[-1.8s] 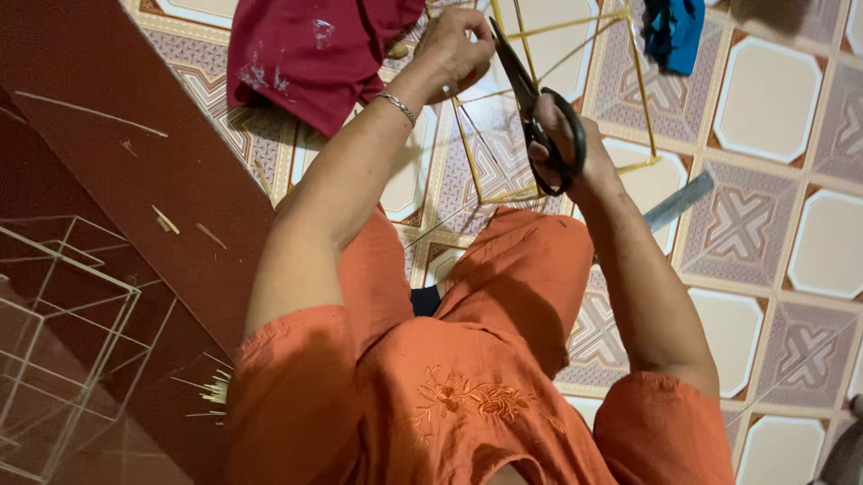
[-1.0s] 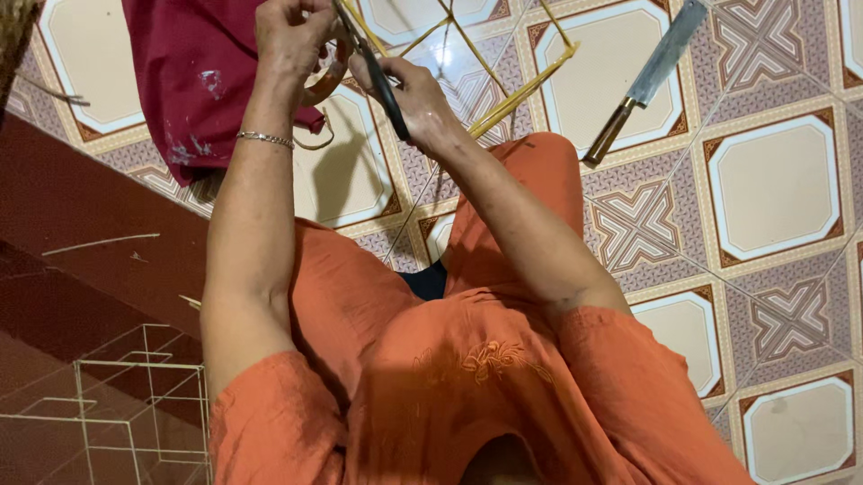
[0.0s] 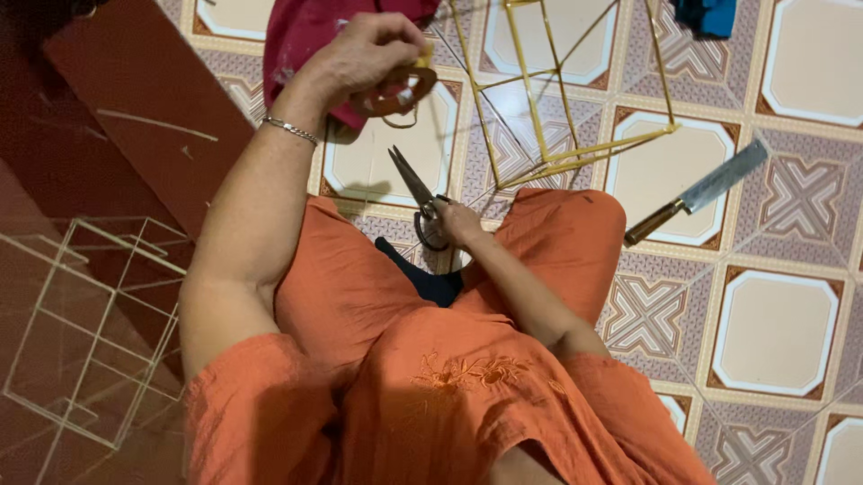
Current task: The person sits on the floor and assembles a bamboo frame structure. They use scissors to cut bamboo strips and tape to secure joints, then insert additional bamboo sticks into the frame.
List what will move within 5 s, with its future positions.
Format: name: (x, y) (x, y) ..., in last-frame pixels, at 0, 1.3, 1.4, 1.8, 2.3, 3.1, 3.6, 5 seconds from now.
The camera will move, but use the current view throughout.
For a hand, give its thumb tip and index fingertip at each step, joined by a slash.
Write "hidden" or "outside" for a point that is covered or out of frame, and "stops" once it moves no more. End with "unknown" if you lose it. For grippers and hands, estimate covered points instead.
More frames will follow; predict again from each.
roll of yellow tape: (398, 89) (409, 111) (414, 113) (395, 87) (307, 0) (312, 12) stops
yellow-taped bamboo frame: (556, 74) (556, 74) (556, 74) (556, 74) (556, 74) outside (548, 50) (523, 74)
left hand: (416, 49)/(423, 50) (437, 107)/(440, 85) (436, 105)/(438, 84) (424, 82)/(415, 72) (326, 32)/(334, 26) (382, 19)/(390, 16) outside/(456, 2) (459, 40)/(473, 31)
right hand: (432, 218)/(439, 204) (443, 117)/(424, 129) (443, 111)/(425, 130) (423, 143)/(428, 146) (556, 191)/(556, 191) (615, 109)/(625, 103) (552, 178)/(555, 168) (428, 198)/(438, 194)

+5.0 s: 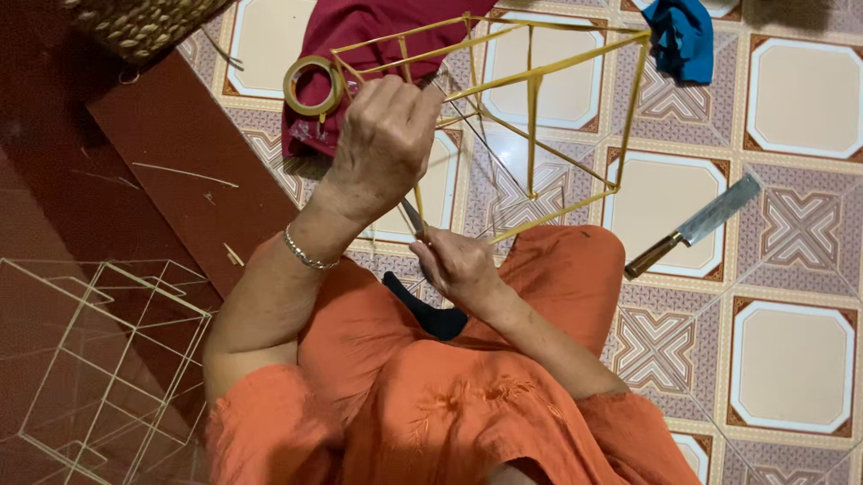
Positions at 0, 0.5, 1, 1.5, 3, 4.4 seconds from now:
yellow-taped bamboo frame: (492, 124) (473, 139) (466, 137) (467, 140) (452, 152) (468, 141)
left hand: (422, 105)/(433, 97) (451, 132)/(447, 119) (445, 136)/(441, 137) (438, 113)/(427, 123) (453, 161)/(466, 151) (455, 94)/(441, 99)
right hand: (412, 244)/(421, 240) (520, 153)/(530, 142) (508, 136)/(512, 142) (495, 140)/(478, 138) (522, 131)/(508, 154) (628, 198)/(599, 205)

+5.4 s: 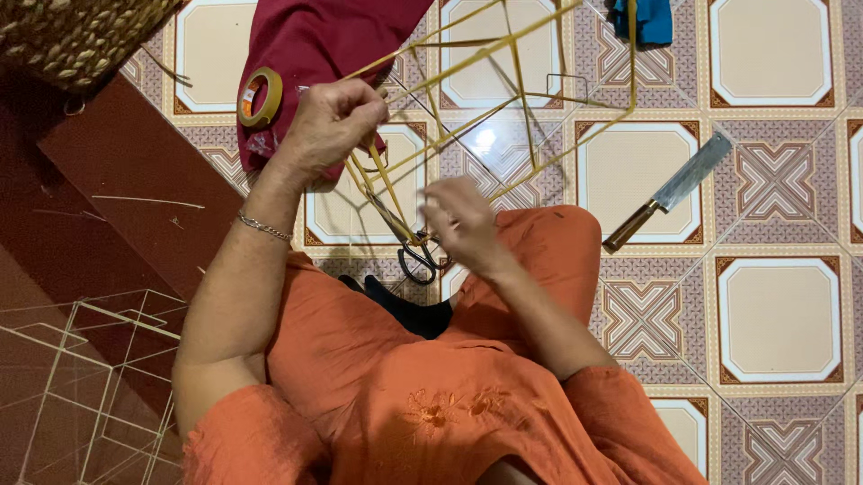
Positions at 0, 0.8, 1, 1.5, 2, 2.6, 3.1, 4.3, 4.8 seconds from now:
yellow-taped bamboo frame: (485, 101) (472, 100) (479, 100) (469, 99) (488, 107) (468, 116) (469, 100) (467, 96) (471, 90)
left hand: (382, 107)/(384, 117) (397, 158)/(388, 157) (396, 168)/(390, 163) (384, 190)/(386, 190) (389, 191)/(389, 183) (477, 183)/(471, 198) (479, 180)/(470, 188) (488, 184)/(468, 194) (482, 192)/(468, 195)
right hand: (426, 203)/(428, 194) (507, 146)/(506, 143) (548, 131)/(533, 128) (537, 139)/(521, 135) (533, 161)/(529, 166) (502, 187)/(503, 197) (502, 181)/(491, 197) (603, 143)/(591, 144) (615, 134)/(596, 145)

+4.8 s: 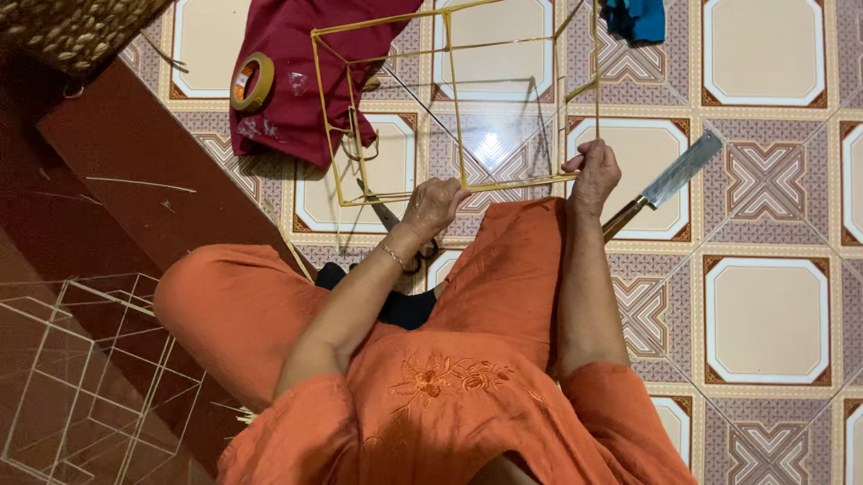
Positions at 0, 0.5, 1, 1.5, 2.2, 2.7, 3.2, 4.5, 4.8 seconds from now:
yellow-taped bamboo frame: (458, 92) (572, 60) (499, 66) (448, 81) (421, 106) (410, 104) (413, 113) (411, 124) (411, 123)
left hand: (468, 192)/(454, 195) (485, 158)/(474, 121) (430, 92)/(420, 39) (442, 121)/(416, 120) (403, 93)/(403, 99) (409, 71)/(420, 85) (401, 82)/(398, 105) stops
right hand: (599, 139)/(581, 149) (684, 98)/(656, 108) (533, 119)/(532, 128) (485, 142)/(487, 120) (421, 200)/(408, 186) (407, 220)/(391, 195) (578, 127)/(557, 126) (566, 121)/(558, 123) (573, 121)/(563, 123)

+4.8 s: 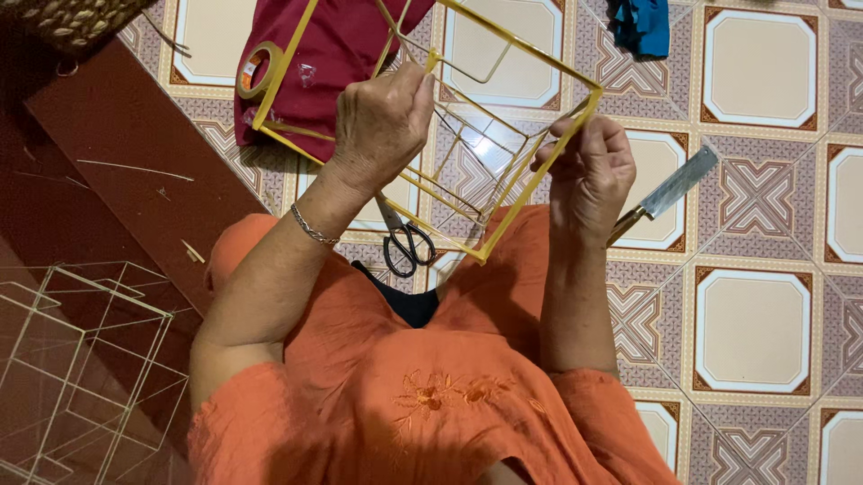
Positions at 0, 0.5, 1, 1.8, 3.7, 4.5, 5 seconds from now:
yellow-taped bamboo frame: (434, 115) (435, 116) (432, 117) (433, 106) (451, 112) (457, 94) (483, 80)
left hand: (424, 77)/(418, 96) (426, 79)/(416, 100) (422, 79)/(417, 99) (425, 72)/(420, 87) (430, 89)/(425, 97) (451, 100)/(428, 98) (335, 26)/(327, 50)
right hand: (596, 126)/(585, 126) (592, 132)/(579, 131) (592, 126)/(577, 126) (602, 109)/(563, 139) (587, 105)/(574, 85) (454, 159)/(453, 157) (457, 164)/(463, 163)

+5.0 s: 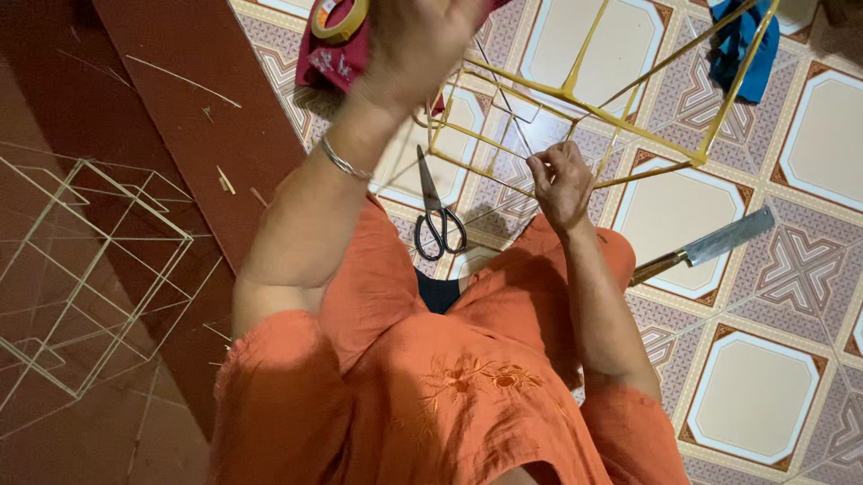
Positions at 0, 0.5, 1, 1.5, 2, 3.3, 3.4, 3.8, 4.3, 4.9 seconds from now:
yellow-taped bamboo frame: (587, 81) (592, 87) (569, 109) (578, 97) (618, 90) (608, 136) (614, 131) (605, 136) (608, 143) (561, 138)
left hand: outside/(466, 7) outside/(444, 3) outside/(454, 7) outside/(457, 36) (547, 9)/(558, 23) (550, 61)/(566, 64) (556, 59)/(566, 71) (552, 54)/(544, 90) (543, 113)/(544, 102) (527, 113)/(511, 105)
right hand: (531, 159)/(537, 161) (516, 174)/(521, 178) (508, 191)/(512, 191) (515, 179)/(523, 183) (492, 173)/(522, 136) (551, 199)/(534, 195) (564, 199)/(547, 196) (595, 194)/(572, 193) (599, 196)/(580, 202) (614, 160)/(599, 156)

